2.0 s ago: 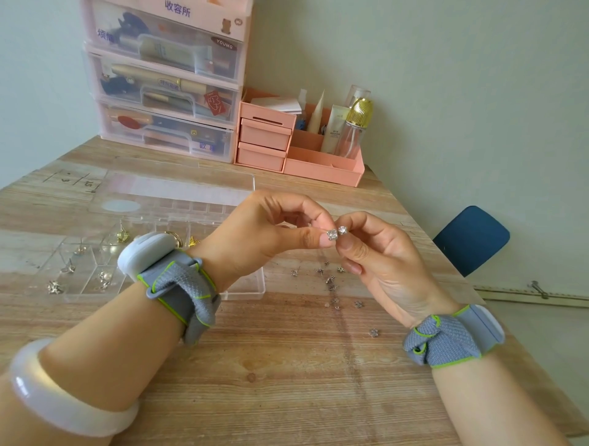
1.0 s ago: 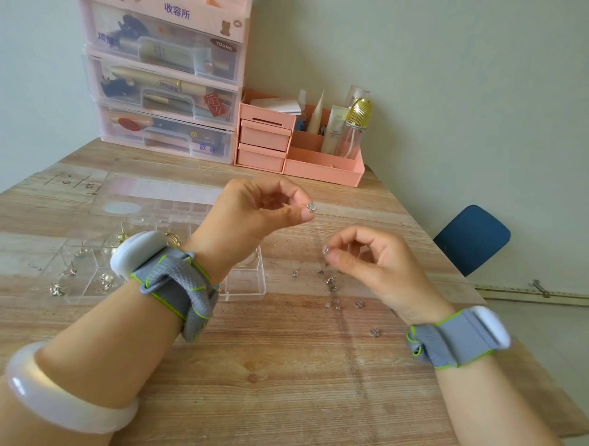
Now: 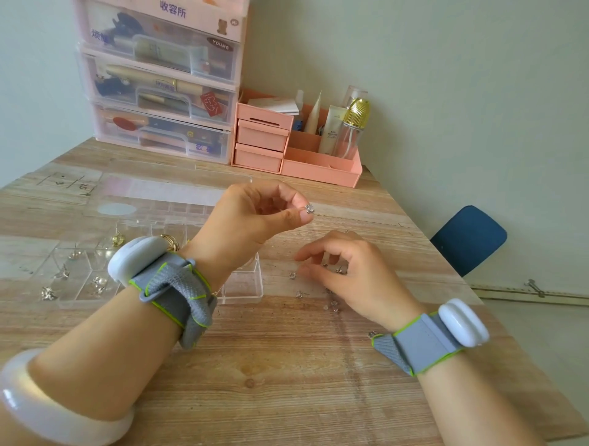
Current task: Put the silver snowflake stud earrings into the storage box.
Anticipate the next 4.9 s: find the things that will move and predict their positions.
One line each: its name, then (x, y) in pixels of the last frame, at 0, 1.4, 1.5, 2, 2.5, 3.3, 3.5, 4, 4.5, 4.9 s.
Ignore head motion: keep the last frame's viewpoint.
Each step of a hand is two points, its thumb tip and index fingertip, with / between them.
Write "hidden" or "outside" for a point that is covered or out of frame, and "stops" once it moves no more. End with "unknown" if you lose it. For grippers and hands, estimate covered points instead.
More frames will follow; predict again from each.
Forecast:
right hand: (296, 267)/(293, 262) (300, 272)/(301, 274) (295, 276)/(297, 278) (353, 230)/(349, 233) (366, 239)/(362, 244) (345, 259)/(354, 263) (347, 259)/(350, 260) (368, 260)/(355, 251) (352, 260)/(352, 252) (362, 251)/(354, 250)

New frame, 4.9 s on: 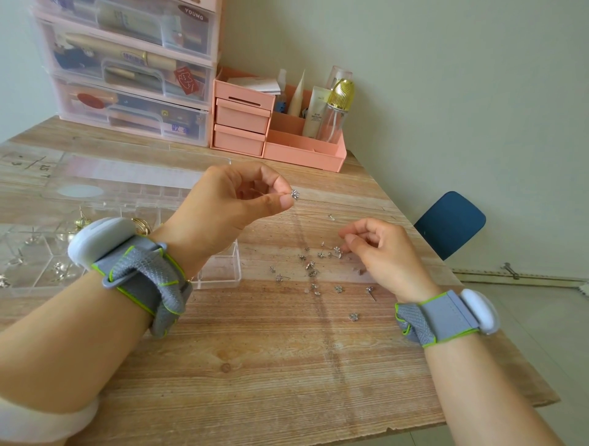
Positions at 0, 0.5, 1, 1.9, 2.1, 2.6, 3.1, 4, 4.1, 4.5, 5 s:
silver snowflake stud earring: (294, 194) (310, 210) (299, 190) (294, 184) (296, 183) (296, 185) (305, 200) (232, 217) (224, 233) (232, 250) (229, 271)
silver snowflake stud earring: (310, 267) (310, 267) (310, 267) (310, 267) (310, 267) (308, 264) (323, 209) (262, 229) (249, 242) (239, 247) (236, 269)
left hand: (299, 203)/(293, 201) (315, 215)/(305, 212) (307, 196)/(298, 195) (294, 189)/(290, 190) (296, 189)/(291, 191) (294, 189)/(290, 190) (309, 200)/(303, 199) (225, 214)/(227, 215) (216, 228)/(217, 230) (221, 236)/(232, 238) (72, 152)/(87, 127)
right hand: (345, 234)/(336, 233) (327, 243)/(332, 249) (337, 230)/(337, 238) (304, 273)/(308, 267) (312, 259)/(310, 262) (305, 266)/(306, 265) (325, 213)/(321, 205) (255, 227)/(256, 223) (237, 239)/(236, 238) (229, 245)/(225, 248) (236, 188)/(239, 184)

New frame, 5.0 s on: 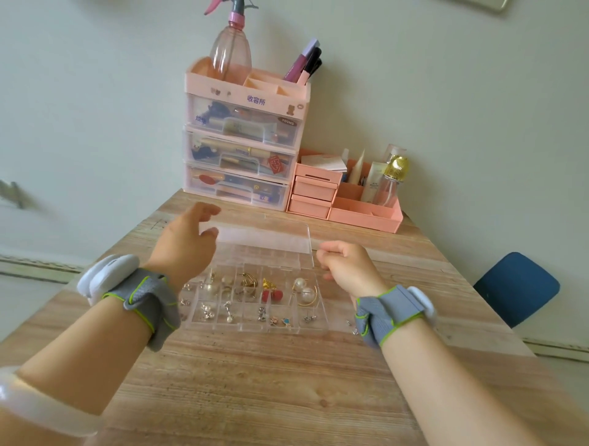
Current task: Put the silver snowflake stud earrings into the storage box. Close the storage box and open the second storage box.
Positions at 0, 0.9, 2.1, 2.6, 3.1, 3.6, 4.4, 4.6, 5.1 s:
clear storage box with pink label: (250, 296) (248, 300) (245, 300) (257, 297) (254, 297) (259, 271) (250, 260) stops
small clear compartment box: (260, 261) (260, 261) (260, 261) (259, 253) (258, 251) (287, 226) (277, 248) (275, 248) (286, 282)
left hand: (212, 225)/(220, 207) (152, 188)/(207, 223) (239, 284)/(215, 251) (275, 282)/(251, 248) (277, 338)/(266, 257) (281, 295)/(282, 248) (274, 246)/(251, 244) (263, 249)/(249, 238) (271, 258)/(271, 256)
right hand: (316, 251)/(315, 246) (342, 229)/(325, 253) (256, 307)/(273, 265) (291, 248)/(291, 246) (285, 250)/(284, 247) (313, 224)/(312, 226) (309, 248)/(311, 253) (308, 244)/(306, 260) (331, 245)/(323, 259)

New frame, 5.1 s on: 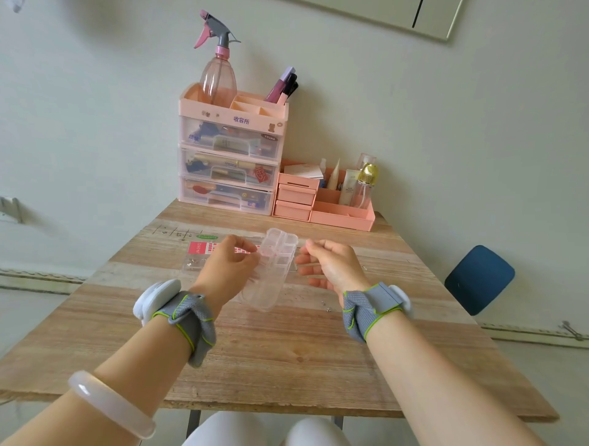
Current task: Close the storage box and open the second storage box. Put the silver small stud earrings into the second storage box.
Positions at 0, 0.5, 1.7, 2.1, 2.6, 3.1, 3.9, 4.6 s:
small clear compartment box: (270, 269) (268, 295) (268, 297) (271, 292) (291, 283) stops
small silver stud earring: hidden hidden hidden hidden hidden hidden (340, 290) (326, 269)
left hand: (257, 251)/(258, 249) (264, 270)/(273, 273) (277, 286)/(278, 278) (280, 281)/(282, 268) (300, 283)/(313, 261) (342, 287)/(349, 290) (339, 284)/(346, 291) (329, 268)/(331, 272)
right hand: (306, 239)/(301, 250) (299, 261)/(299, 269) (284, 285)/(284, 283) (300, 270)/(300, 272) (345, 262)/(340, 266) (353, 260)/(351, 265) (353, 261)/(349, 268) (348, 262)/(345, 268)

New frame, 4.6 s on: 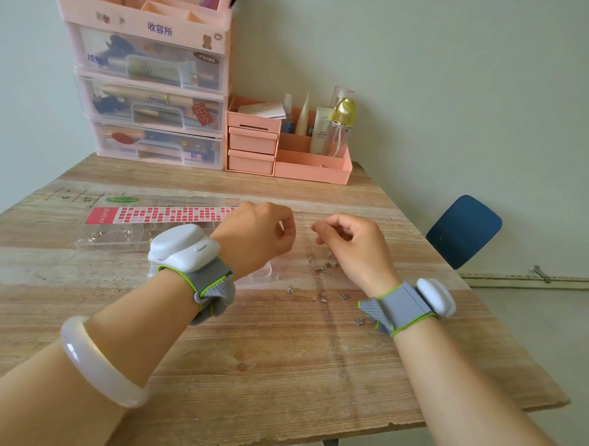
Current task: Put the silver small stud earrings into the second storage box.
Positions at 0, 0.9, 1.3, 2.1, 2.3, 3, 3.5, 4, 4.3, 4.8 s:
small silver stud earring: (286, 235) (285, 239) (286, 240) (287, 244) stops
left hand: (290, 234)/(293, 238) (284, 245)/(285, 232) (287, 245)/(289, 228) (290, 250)/(297, 245) (286, 255)/(294, 250) (281, 249)/(289, 246) stops
right hand: (316, 224)/(312, 232) (289, 246)/(288, 242) (288, 243)/(289, 244) (346, 227)/(345, 227) (342, 242)/(342, 243) (335, 250)/(335, 254) (327, 269)/(319, 269) (325, 269)/(307, 271) (326, 264)/(306, 261) (347, 252)/(332, 254)

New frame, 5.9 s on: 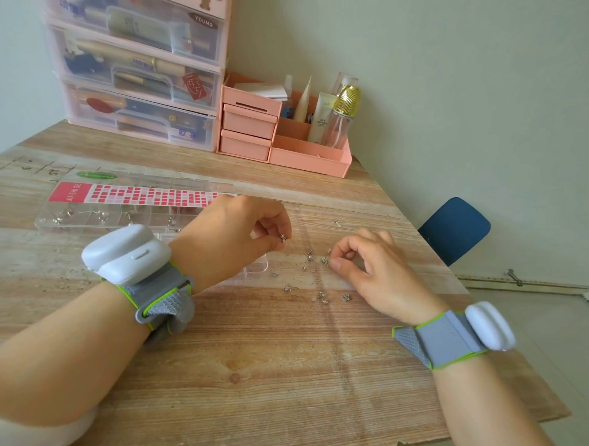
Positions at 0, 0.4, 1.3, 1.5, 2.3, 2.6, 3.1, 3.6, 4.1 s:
small silver stud earring: (283, 238) (287, 230) (295, 219) (296, 216) (252, 251) hidden hidden hidden hidden
small silver stud earring: (326, 261) (310, 227) (302, 214) (303, 215) (277, 244) (262, 255) (248, 265) hidden hidden
left hand: (284, 242)/(291, 238) (289, 236)/(294, 230) (312, 232)/(296, 216) (313, 232)/(297, 217) (264, 252)/(261, 241) (251, 236)/(253, 240) (250, 238)/(255, 237) (251, 240)/(254, 239) (236, 243)/(250, 238)
right hand: (324, 258)/(328, 264) (309, 231)/(312, 220) (305, 219)/(328, 199) (310, 221)/(328, 197) (277, 242)/(298, 222) (261, 254)/(282, 238) (252, 264)/(265, 252) (276, 260)/(259, 259) (252, 272)/(251, 266)

